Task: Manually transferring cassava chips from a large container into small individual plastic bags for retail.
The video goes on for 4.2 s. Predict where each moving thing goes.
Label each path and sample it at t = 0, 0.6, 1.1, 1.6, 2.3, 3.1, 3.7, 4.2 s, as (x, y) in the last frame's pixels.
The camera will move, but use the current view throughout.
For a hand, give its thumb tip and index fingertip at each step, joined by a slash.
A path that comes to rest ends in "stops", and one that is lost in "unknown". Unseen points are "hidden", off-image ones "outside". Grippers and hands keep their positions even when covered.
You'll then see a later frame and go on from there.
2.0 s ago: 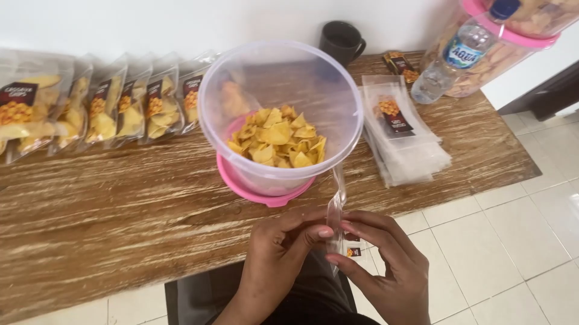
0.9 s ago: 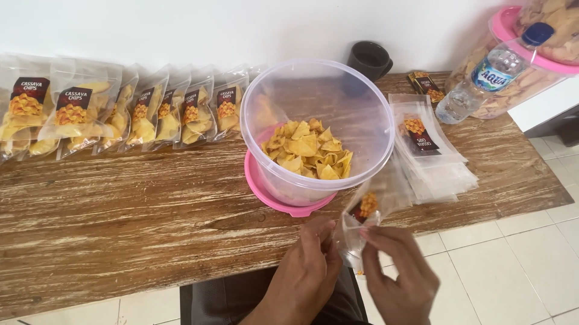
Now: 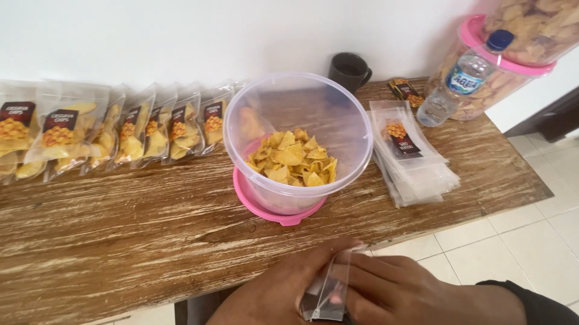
clear zip bag with cassava chips label: (326, 293) (322, 287) (307, 274) (200, 74) (223, 76) (244, 113) (266, 107) (267, 103)
handful of yellow cassava chips: hidden hidden hidden hidden hidden (311, 108) (307, 59) (310, 55)
left hand: (338, 316)/(356, 240) (308, 307)/(324, 256) (297, 311)/(323, 209) (242, 107)/(211, 16) (244, 107)/(227, 42) (257, 150)/(241, 83) (283, 138)/(261, 81) (282, 135)/(264, 75)
right hand: (344, 317)/(339, 296) (337, 305)/(320, 299) (331, 295)/(300, 283) (290, 156)/(277, 136) (275, 188)/(269, 176) (299, 133)/(290, 128) (296, 94)/(286, 86) (304, 79)/(291, 64)

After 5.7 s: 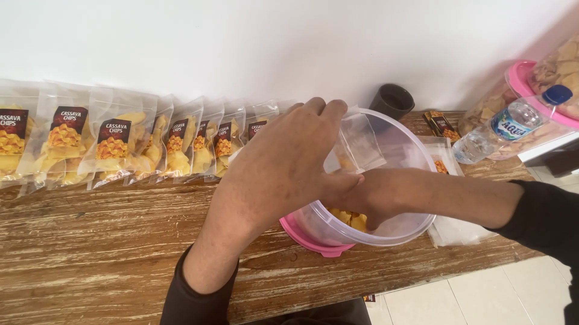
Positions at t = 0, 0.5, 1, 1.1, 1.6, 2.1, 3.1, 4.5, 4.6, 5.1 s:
clear zip bag with cassava chips label: (346, 151) (346, 149) (348, 151) (349, 153) (355, 158) (363, 158) (359, 150) (358, 154) stops
handful of yellow cassava chips: hidden hidden (376, 186) (389, 163) (394, 125) (385, 143) hidden hidden hidden hidden
left hand: (356, 180)/(341, 121) (357, 176)/(340, 121) (370, 184)/(347, 116) (371, 184)/(351, 117) (373, 189)/(354, 132) (382, 188)/(363, 128) (370, 184)/(350, 133) (371, 190)/(344, 142) stops
right hand: (364, 224)/(324, 205) (374, 222)/(347, 209) (371, 187)/(390, 180) (400, 163)/(384, 148) (404, 126)/(408, 102) (403, 142)/(382, 125) (371, 174)/(361, 162) (377, 230)/(363, 221) (383, 230)/(365, 221) (372, 230)/(352, 216)

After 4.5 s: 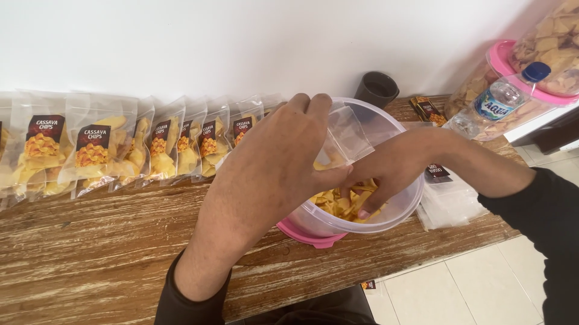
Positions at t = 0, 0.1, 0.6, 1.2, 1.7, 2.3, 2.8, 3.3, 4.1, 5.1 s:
clear zip bag with cassava chips label: (337, 143) (336, 143) (337, 143) (333, 142) (329, 149) (328, 151) (331, 154) (321, 149) (314, 156) (327, 147)
handful of yellow cassava chips: hidden hidden (357, 195) (405, 101) (392, 128) (390, 118) (387, 132) (399, 144) hidden hidden
left hand: (351, 177)/(322, 132) (352, 177)/(322, 131) (353, 179)/(324, 131) (348, 175)/(321, 135) (354, 183)/(337, 122) (358, 181)/(337, 115) (367, 191)/(354, 113) (359, 186)/(340, 103) (359, 178)/(378, 108) (339, 184)/(338, 114)
right hand: (363, 217)/(351, 209) (368, 217)/(352, 210) (360, 217)/(340, 205) (426, 105)/(398, 95) (424, 115)/(393, 135) (418, 113)/(396, 104) (397, 124)/(379, 120) (389, 149)/(367, 133) (386, 196)/(357, 154) (371, 161)/(369, 166)

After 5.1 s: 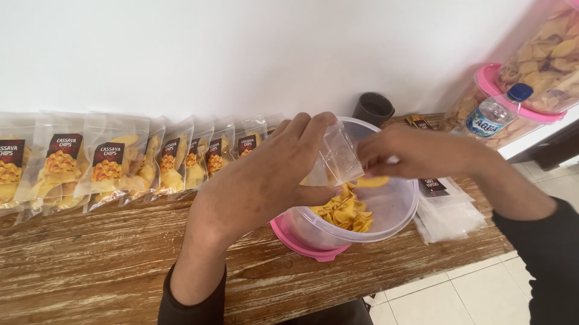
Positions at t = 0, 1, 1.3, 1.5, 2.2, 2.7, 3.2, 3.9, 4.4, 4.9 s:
clear zip bag with cassava chips label: (326, 162) (322, 184) (321, 184) (325, 190) (317, 181) (368, 219) (356, 242) outside (289, 324) (280, 316)
yellow cassava chip: (371, 181) (390, 153) (377, 165) (366, 189) hidden hidden hidden hidden hidden hidden
left hand: (338, 196)/(335, 133) (352, 215)/(364, 149) (352, 218)/(371, 146) (358, 226)/(382, 157) (361, 191)/(388, 135) (382, 186)/(421, 138) (388, 275)/(371, 219) (296, 315)/(299, 295) (294, 295)/(286, 278) (277, 281)/(275, 274)
right hand: (368, 176)/(367, 180) (430, 129)/(414, 140) (410, 165)/(387, 158) (390, 181)/(378, 170) (394, 171)/(371, 168) (416, 190)/(413, 142) (399, 237)/(412, 234) (310, 304)/(307, 297) (296, 278)/(290, 271) (286, 274)/(281, 270)

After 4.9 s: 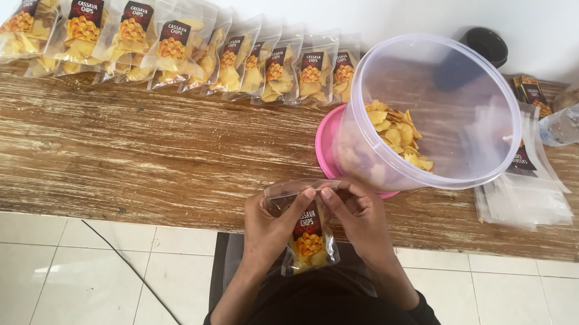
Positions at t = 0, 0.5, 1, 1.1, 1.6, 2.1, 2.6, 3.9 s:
clear zip bag with cassava chips label: (306, 228) (307, 222) (297, 239) (295, 241) (256, 210) (232, 26) (223, 29) (239, 48)
clear zip bag with cassava chips label: (523, 167) (523, 167) (523, 167) (523, 167) (523, 167) hidden hidden (535, 150)
left hand: (314, 192)/(313, 186) (292, 193)/(299, 188) (295, 204)/(300, 199) (290, 206)/(294, 201) (221, 176)/(242, 179) (166, 62)/(153, 14) (199, 85)/(176, 30) (519, 189)/(525, 171)
right hand: (324, 191)/(319, 187) (328, 193)/(326, 187) (303, 205)/(304, 204) (301, 207)/(300, 205) (261, 222)/(255, 182) (227, 52)/(261, 34) (217, 37)/(244, 28) (540, 192)/(539, 169)

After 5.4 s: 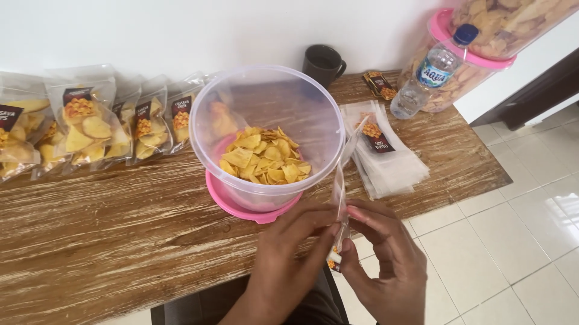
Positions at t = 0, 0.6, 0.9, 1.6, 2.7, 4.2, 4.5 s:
clear zip bag with cassava chips label: (342, 190) (337, 198) (329, 230) (309, 264) (302, 239) (225, 33) (237, 65)
left hand: (338, 228)/(344, 216) (318, 233)/(304, 252) (306, 261)/(308, 248) (321, 303)/(337, 236) (271, 290)/(272, 230) (219, 50)/outside (232, 88)/(226, 21)
right hand: (344, 240)/(349, 212) (355, 224)/(361, 215) (312, 305)/(322, 259) (323, 295)/(288, 275) (347, 275)/(303, 268) (289, 187)/(258, 173) (287, 186)/(253, 167)

